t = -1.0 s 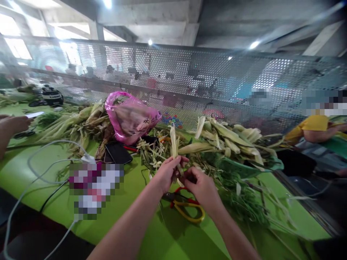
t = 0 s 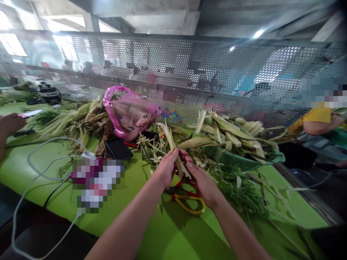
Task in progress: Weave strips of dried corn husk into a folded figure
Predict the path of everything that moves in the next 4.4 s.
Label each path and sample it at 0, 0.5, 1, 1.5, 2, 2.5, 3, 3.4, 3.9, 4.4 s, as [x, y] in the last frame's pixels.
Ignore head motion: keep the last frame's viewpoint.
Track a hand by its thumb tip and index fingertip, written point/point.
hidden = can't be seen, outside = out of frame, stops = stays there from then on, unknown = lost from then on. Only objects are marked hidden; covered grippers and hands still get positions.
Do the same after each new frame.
bundle of pale corn husk strips: [175, 152] [175, 149] [173, 150] [196, 165] [196, 166] [197, 164] [171, 153] [169, 152] [166, 149] [147, 139]
scissors with red and yellow handles: [184, 196] [184, 196] [184, 196] [184, 196] [184, 196] [184, 196] [184, 196] [184, 196] [184, 196] [177, 192]
left hand: [180, 149]/[185, 154] [183, 150]/[186, 159] [180, 148]/[182, 156] [202, 170]/[197, 181] [199, 165]/[195, 173] [200, 167]/[197, 175] [171, 145]/[173, 149] [168, 144]/[171, 148] [168, 142]/[169, 148] [149, 133]/[150, 139]
right hand: [186, 163]/[179, 161] [183, 165]/[178, 171] [179, 173]/[181, 182] [195, 163]/[194, 164] [196, 164]/[193, 159] [195, 163]/[194, 167] [173, 177]/[174, 172] [176, 173]/[176, 174] [176, 174]/[178, 176] [177, 193]/[174, 188]

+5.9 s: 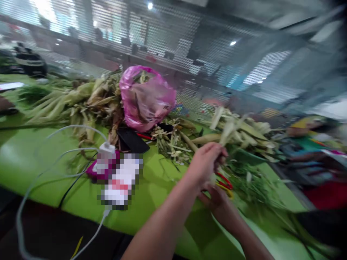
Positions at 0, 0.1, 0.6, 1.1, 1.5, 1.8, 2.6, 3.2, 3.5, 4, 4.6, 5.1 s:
bundle of pale corn husk strips: [223, 142] [217, 140] [204, 145] [207, 147] [209, 148] [207, 147] [207, 146] [218, 151] [222, 154] [222, 151] [209, 146] [193, 139]
thin green grass strand: hidden hidden hidden hidden hidden [255, 196] [243, 164] [225, 166] [227, 167] [225, 167] [214, 165] hidden
left hand: [226, 144]/[225, 155] [220, 142]/[220, 152] [205, 144]/[207, 152] [208, 147]/[211, 154] [209, 148]/[213, 154] [208, 147]/[212, 153] [208, 147]/[211, 154] [215, 155]/[217, 163] [216, 160]/[216, 167] [217, 157]/[214, 166] [208, 147]/[209, 156] [193, 135]/[193, 145]
right hand: [194, 187]/[194, 187] [216, 210]/[215, 214] outside [255, 199]/[254, 196] [259, 187]/[259, 190] [252, 194]/[253, 190] [245, 164]/[243, 162] [233, 169]/[230, 168] [234, 170]/[230, 169] [233, 171]/[229, 168] [221, 171]/[214, 170] [243, 174]/[236, 173]

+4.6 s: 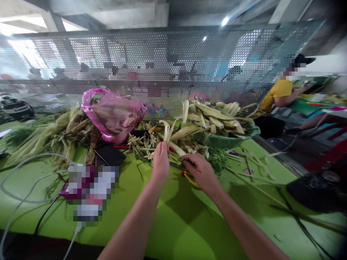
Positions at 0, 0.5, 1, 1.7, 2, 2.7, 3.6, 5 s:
bundle of pale corn husk strips: [167, 140] [150, 138] [152, 138] [150, 137] [150, 137] [150, 137] [151, 137] [163, 141]
scissors with red and yellow handles: [189, 174] [189, 174] [189, 174] [191, 181] [207, 192] [245, 178] [200, 201] [230, 188]
left hand: [165, 142]/[169, 150] [150, 135]/[152, 144] [152, 135]/[153, 144] [151, 134]/[152, 142] [151, 134]/[152, 143] [152, 134]/[153, 143] [152, 134]/[153, 143] [163, 138]/[163, 147]
right hand: [184, 160]/[180, 161] [212, 158]/[208, 158] [206, 168]/[203, 166] [209, 191]/[191, 170] [208, 201]/[197, 182] [246, 172]/[222, 169] [198, 183]/[189, 193] [169, 160]/[170, 154]

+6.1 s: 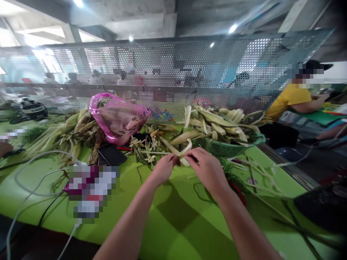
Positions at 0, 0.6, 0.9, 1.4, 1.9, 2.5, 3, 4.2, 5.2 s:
bundle of pale corn husk strips: [182, 153] [200, 179] [181, 154] [180, 161] [180, 153] [178, 162] [178, 149] [182, 168] [197, 169]
left hand: [178, 156]/[179, 165] [194, 177]/[187, 186] [180, 156]/[178, 163] [179, 163]/[180, 169] [180, 154]/[180, 161] [177, 163]/[178, 167] [176, 152]/[177, 158] [183, 171]/[185, 175] [188, 170]/[190, 174]
right hand: [187, 156]/[186, 158] [195, 168]/[195, 169] [184, 161]/[184, 162] [184, 162]/[183, 165] [186, 159]/[187, 161] [184, 162]/[183, 165] [182, 161]/[182, 162] [185, 163]/[185, 166] [189, 161]/[189, 164]

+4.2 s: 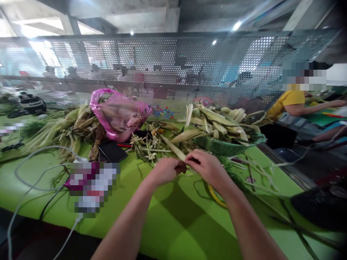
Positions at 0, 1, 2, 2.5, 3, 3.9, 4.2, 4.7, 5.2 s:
bundle of pale corn husk strips: [183, 166] [198, 167] [184, 162] [181, 174] [182, 175] [174, 178] [174, 176] [181, 183] [183, 180]
left hand: [184, 169]/[186, 173] [190, 168]/[191, 172] [184, 158]/[186, 162] [186, 164]/[188, 160] [188, 159]/[187, 159] [185, 160]/[183, 158] [185, 157]/[181, 155] [186, 164]/[186, 162] [185, 157]/[181, 159]
right hand: [187, 161]/[187, 163] [190, 159]/[190, 162] [189, 154]/[188, 155] [188, 154]/[189, 155] [187, 154]/[188, 156] [186, 156]/[188, 155] [189, 154]/[190, 153] [188, 154]/[188, 154] [190, 152]/[188, 154]

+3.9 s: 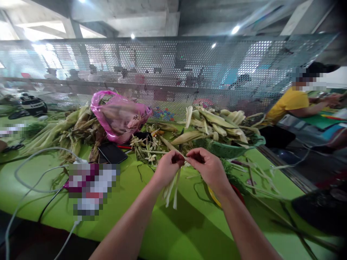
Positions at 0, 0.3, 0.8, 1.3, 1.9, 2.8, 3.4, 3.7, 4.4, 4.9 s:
bundle of pale corn husk strips: [174, 181] [174, 178] [181, 185] [183, 182] [178, 178] [177, 178] [179, 176] [186, 173] [183, 172] [178, 174]
left hand: [184, 162]/[183, 160] [185, 159]/[180, 156] [186, 166]/[186, 164] [185, 159]/[181, 161] [183, 158]/[179, 159] [180, 160]/[178, 158] [182, 161]/[179, 158] [182, 161]/[180, 158] [179, 158]/[184, 157] [183, 158]/[184, 156]
right hand: [186, 158]/[187, 157] [189, 156]/[190, 155] [187, 156]/[188, 156] [190, 154]/[187, 156] [187, 159]/[186, 161] [184, 161]/[183, 162] [185, 161]/[182, 159] [186, 160]/[184, 160] [185, 158]/[183, 155] [185, 159]/[184, 157]

